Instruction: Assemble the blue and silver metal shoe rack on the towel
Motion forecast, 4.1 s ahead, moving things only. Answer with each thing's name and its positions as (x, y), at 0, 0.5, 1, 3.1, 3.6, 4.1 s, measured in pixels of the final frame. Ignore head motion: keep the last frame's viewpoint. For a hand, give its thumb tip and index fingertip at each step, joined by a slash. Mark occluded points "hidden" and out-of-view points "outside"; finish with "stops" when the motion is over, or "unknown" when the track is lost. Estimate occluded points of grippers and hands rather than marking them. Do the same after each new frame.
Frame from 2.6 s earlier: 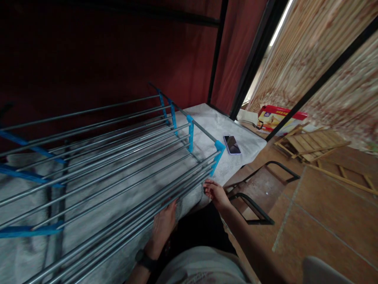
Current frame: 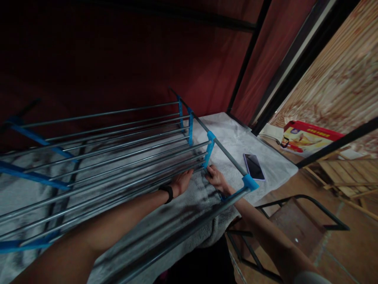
left hand: (185, 180)/(195, 174) (190, 176)/(196, 173) (192, 174)/(196, 173) unknown

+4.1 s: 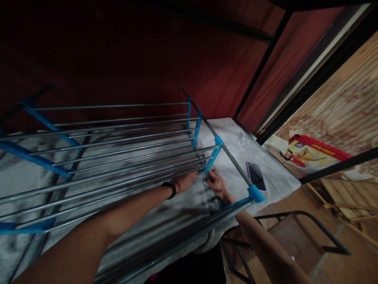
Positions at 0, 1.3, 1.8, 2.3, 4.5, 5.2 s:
blue and silver metal shoe rack: (142, 166) (138, 167) (151, 173) (151, 173) (157, 167) (150, 169)
left hand: (197, 177)/(200, 175) (176, 200)/(185, 198) unknown

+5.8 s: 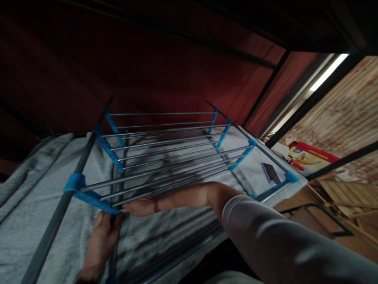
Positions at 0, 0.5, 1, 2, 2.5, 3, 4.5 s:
blue and silver metal shoe rack: (177, 164) (182, 170) (182, 169) (177, 166) (177, 166) (177, 166) (181, 168)

